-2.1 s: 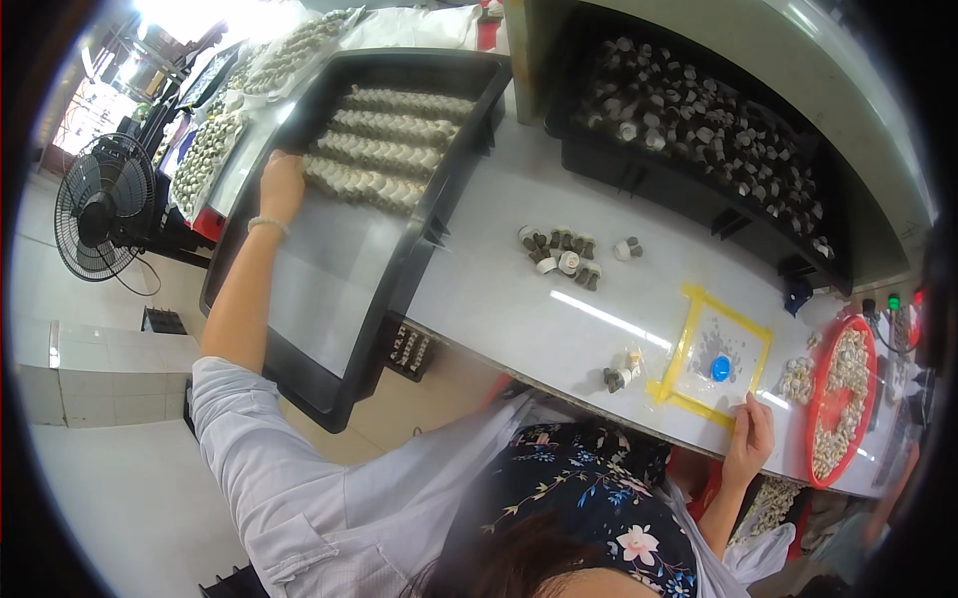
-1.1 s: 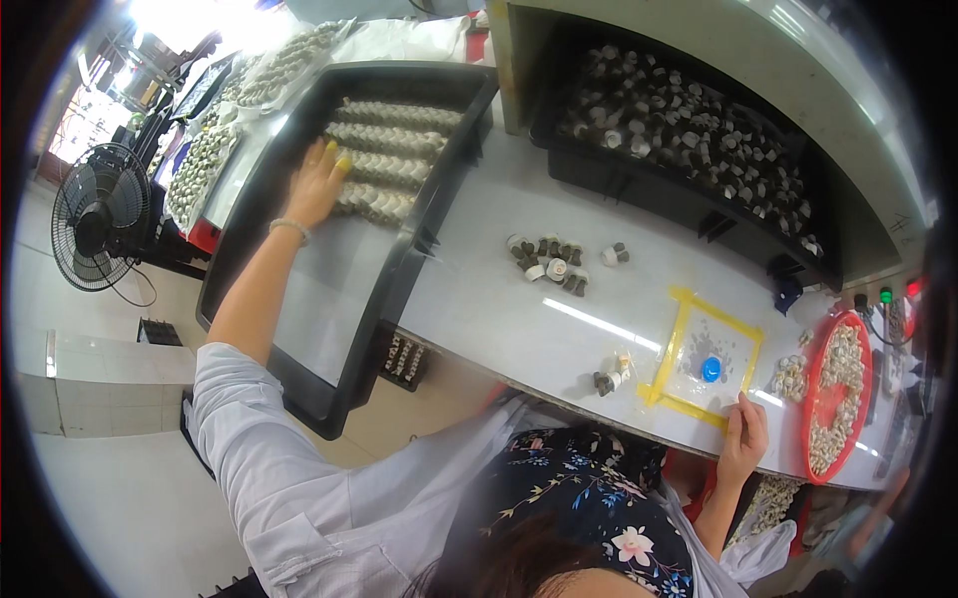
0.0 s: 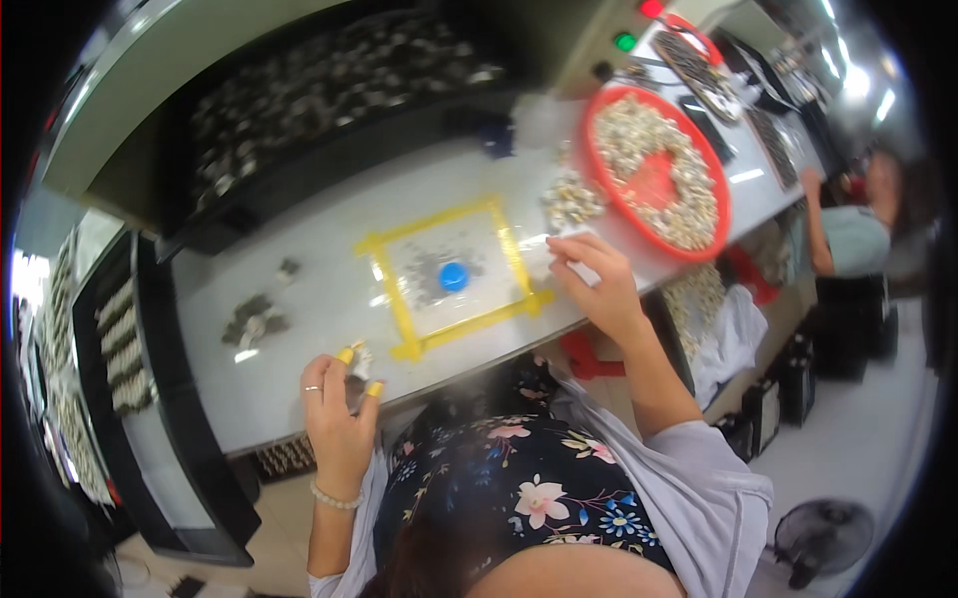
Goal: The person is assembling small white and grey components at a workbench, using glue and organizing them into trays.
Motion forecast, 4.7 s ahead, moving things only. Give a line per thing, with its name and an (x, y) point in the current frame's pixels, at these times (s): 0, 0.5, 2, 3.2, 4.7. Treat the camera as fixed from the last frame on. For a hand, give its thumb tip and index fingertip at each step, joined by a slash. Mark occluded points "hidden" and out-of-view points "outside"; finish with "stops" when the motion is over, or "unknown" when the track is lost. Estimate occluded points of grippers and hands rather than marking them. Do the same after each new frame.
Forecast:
pair of white and grey figurines: (358, 371) (380, 335) (176, 397) hidden hidden
grey and white figurine base: (287, 271) (287, 271) (287, 271) hidden (433, 328)
white and gold figurine top: hidden hidden (550, 232) (480, 274) (451, 310)
left hand: (368, 388)/(348, 358) (379, 342)/(375, 307) (194, 399)/(193, 392) (304, 286)/(317, 256) (433, 346)/(424, 317)
right hand: (563, 266)/(557, 242) (563, 232)/(566, 211) (563, 241)/(553, 221) (497, 278)/(482, 259) (472, 317)/(453, 295)

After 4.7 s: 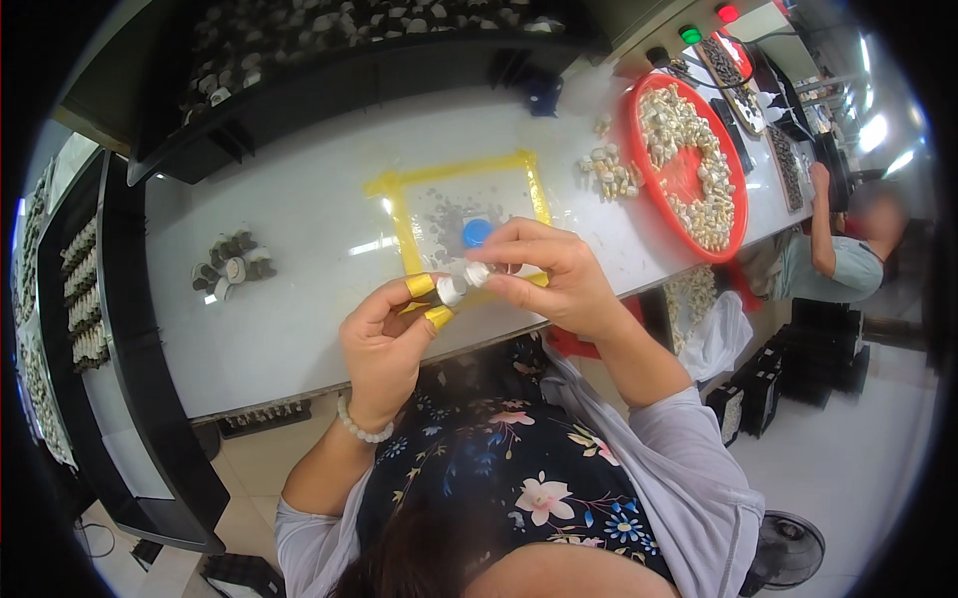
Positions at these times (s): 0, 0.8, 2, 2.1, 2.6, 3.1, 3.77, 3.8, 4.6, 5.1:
grey and white figurine base: (445, 293) (389, 311) (287, 330) stops
white and gold figurine top: (474, 275) (410, 295) (297, 306) stops
grey and white figurine base: hidden hidden hidden hidden (344, 289) (416, 305) (438, 306) (437, 305) (363, 327) (362, 333)
white and gold figurine top: hidden hidden (535, 224) (533, 224) (482, 235) (493, 229) (462, 287) (460, 288) (369, 306) (368, 310)
left hand: (439, 313)/(431, 279) (391, 333)/(390, 307) (270, 270)/(266, 243) (264, 272)/(259, 247) (344, 313)/(338, 279) (422, 322)/(405, 283) (432, 322)/(428, 287) (432, 322)/(429, 288) (360, 355)/(363, 341) (362, 357)/(356, 348)
right hand: (491, 285)/(472, 258) (533, 251)/(523, 228) (540, 238)/(530, 211) (541, 238)/(529, 212) (495, 245)/(483, 225) (501, 245)/(491, 219) (476, 300)/(456, 272) (475, 301)/(454, 273) (593, 207)/(594, 187) (604, 191)/(605, 174)

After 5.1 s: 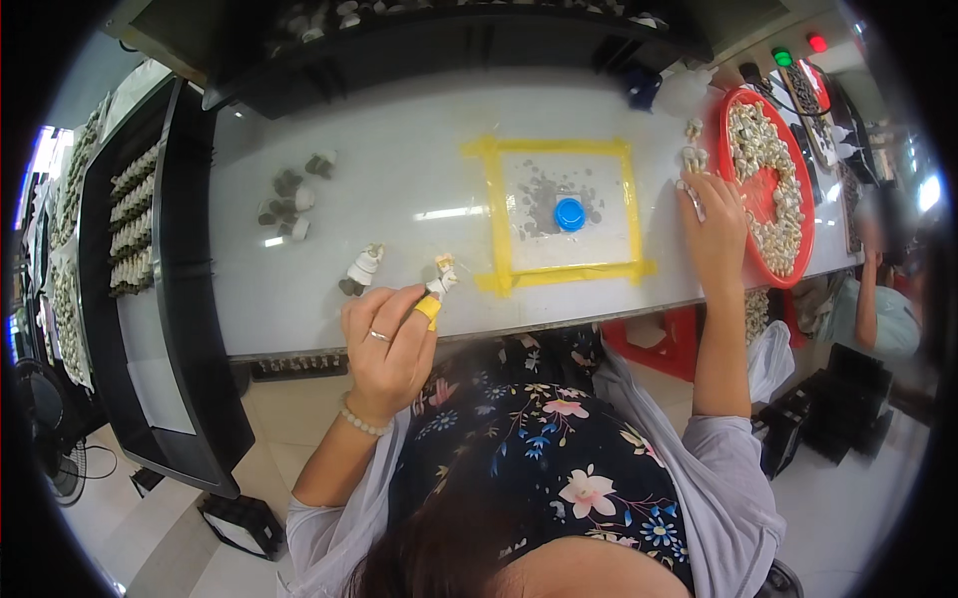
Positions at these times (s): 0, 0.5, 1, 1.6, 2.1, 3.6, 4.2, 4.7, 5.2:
grey and white figurine base: (355, 280) (357, 271) (358, 263) (404, 277) (384, 271) stops
white and gold figurine top: (371, 257) (371, 257) (373, 237) (404, 244) (395, 246) stops
grey and white figurine base: (433, 293) (423, 275) (423, 275) (419, 279) (406, 280) stops
white and gold figurine top: (445, 271) (446, 260) (446, 260) (426, 256) stops
grey and white figurine base: hidden hidden hidden hidden (302, 228) (538, 264) (538, 270) (535, 267) (509, 270)
white and gold figurine top: hidden hidden (682, 195) (677, 197) (663, 211) (583, 230) (558, 264) (556, 256) (512, 244)
left hand: (428, 318)/(426, 308) (428, 296)/(375, 264) (364, 275)/(363, 250) (429, 288)/(406, 257) (291, 257)/(288, 224) (521, 276)/(522, 247) (524, 280)/(525, 257) (523, 287)/(517, 247) (464, 274)/(485, 246)
right hand: (688, 194)/(691, 177) (684, 205)/(689, 182) (684, 207)/(688, 183) (686, 208)/(686, 187) (666, 227)/(667, 207) (589, 247)/(584, 215) (569, 283)/(557, 249) (568, 271)/(555, 245) (622, 328)/(576, 305)

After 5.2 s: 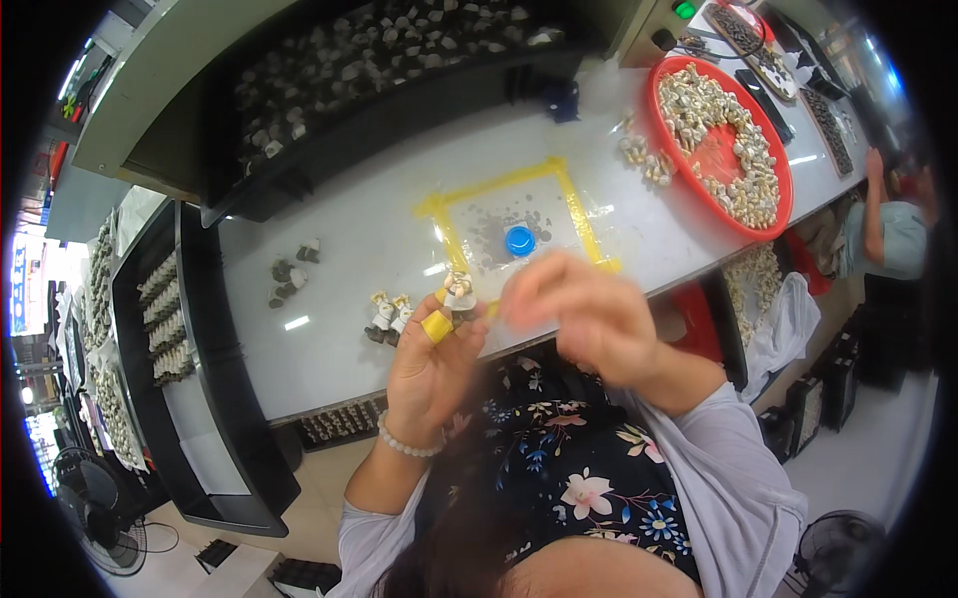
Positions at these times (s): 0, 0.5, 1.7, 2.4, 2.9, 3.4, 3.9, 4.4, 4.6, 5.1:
grey and white figurine base: (458, 306) (402, 340) (336, 330) (399, 332) stops
white and gold figurine top: (458, 284) (394, 316) (347, 310) (402, 309) stops
grey and white figurine base: hidden hidden hidden (273, 303) (273, 303) (294, 311) (474, 317) (468, 313) (477, 304) (487, 306)
white and gold figurine top: hidden hidden hidden hidden hidden (584, 212) (525, 238) (519, 236) (522, 247) (508, 294)
left hand: (431, 318)/(447, 290) (400, 350)/(391, 308) (342, 332)/(329, 308) (338, 365)/(324, 315) (284, 324)/(259, 301) (294, 322)/(283, 304) (468, 334)/(457, 299) (471, 333)/(454, 300) (477, 323)/(464, 294) (483, 322)/(473, 293)
right hand: (546, 334)/(499, 324) outside outside (637, 194)/(627, 170) (618, 170)/(614, 153) (595, 226)/(590, 206) (545, 247)/(530, 234) (537, 244)/(521, 229) (539, 258)/(520, 234) (528, 305)/(503, 279)

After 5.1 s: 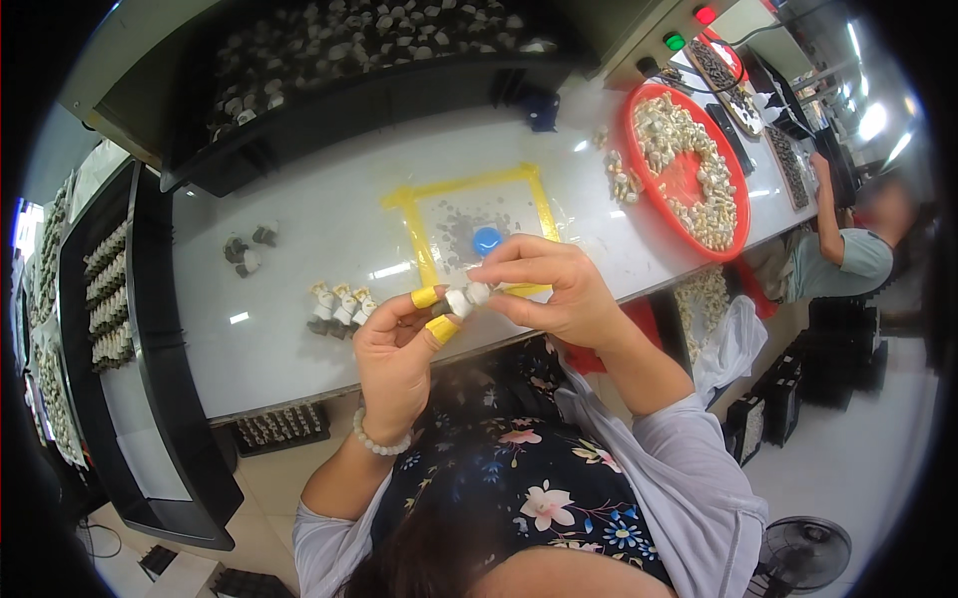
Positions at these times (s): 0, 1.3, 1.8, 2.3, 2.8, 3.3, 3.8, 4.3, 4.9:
grey and white figurine base: (454, 303) (312, 310) hidden hidden hidden hidden hidden hidden hidden
white and gold figurine top: (477, 292) (311, 289) (310, 289) (308, 291) (318, 287) (319, 286) stops
left hand: (446, 321)/(437, 291) (375, 335)/(318, 300) (371, 332)/(317, 297) (368, 330)/(307, 298) (367, 323)/(320, 287) (365, 320)/(330, 289) (379, 335)/(330, 303) (377, 343)/(321, 302) (368, 334)/(337, 298)
right hand: (496, 305)/(473, 276) (559, 255)/(555, 221) (559, 258)/(555, 224) (559, 259)/(555, 225) (560, 258)/(555, 224) (571, 257)/(564, 226) (563, 259)/(557, 224) stops

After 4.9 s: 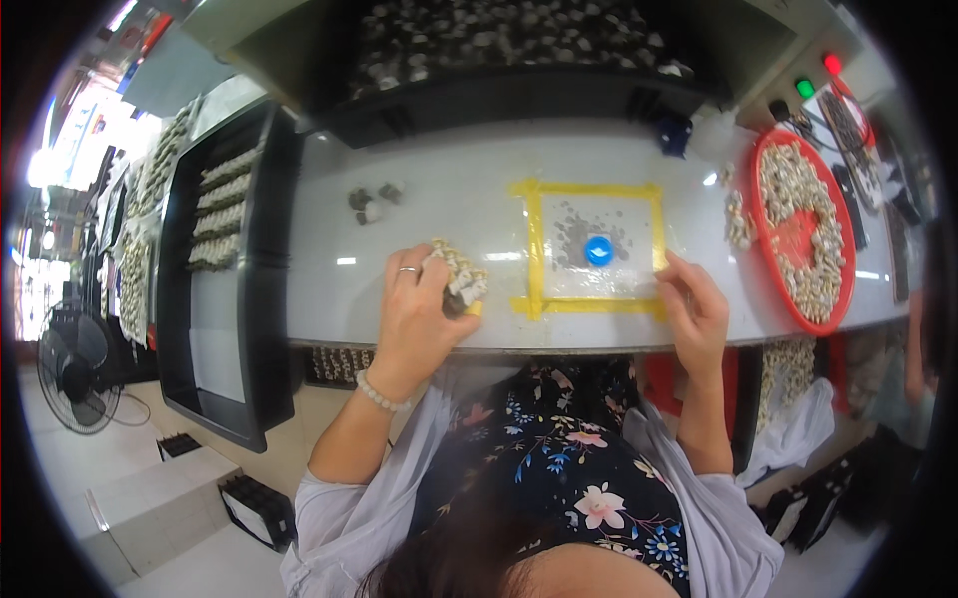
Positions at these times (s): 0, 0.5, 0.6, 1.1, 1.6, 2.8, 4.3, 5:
grey and white figurine base: (461, 300) (476, 287) (470, 285) hidden hidden hidden hidden hidden
left hand: (468, 308)/(449, 267) (481, 296)/(465, 258) (475, 296)/(456, 256) (226, 306)/(203, 303) (279, 282)/(253, 278) (274, 297)/(256, 281) (271, 303)/(250, 271) (274, 296)/(252, 280)
right hand: (664, 291)/(666, 257) (674, 289)/(673, 258) (673, 285)/(673, 255) (680, 277)/(678, 251) (693, 270)/(689, 250) (707, 267)/(700, 252) (706, 271)/(699, 256) (701, 274)/(693, 261)

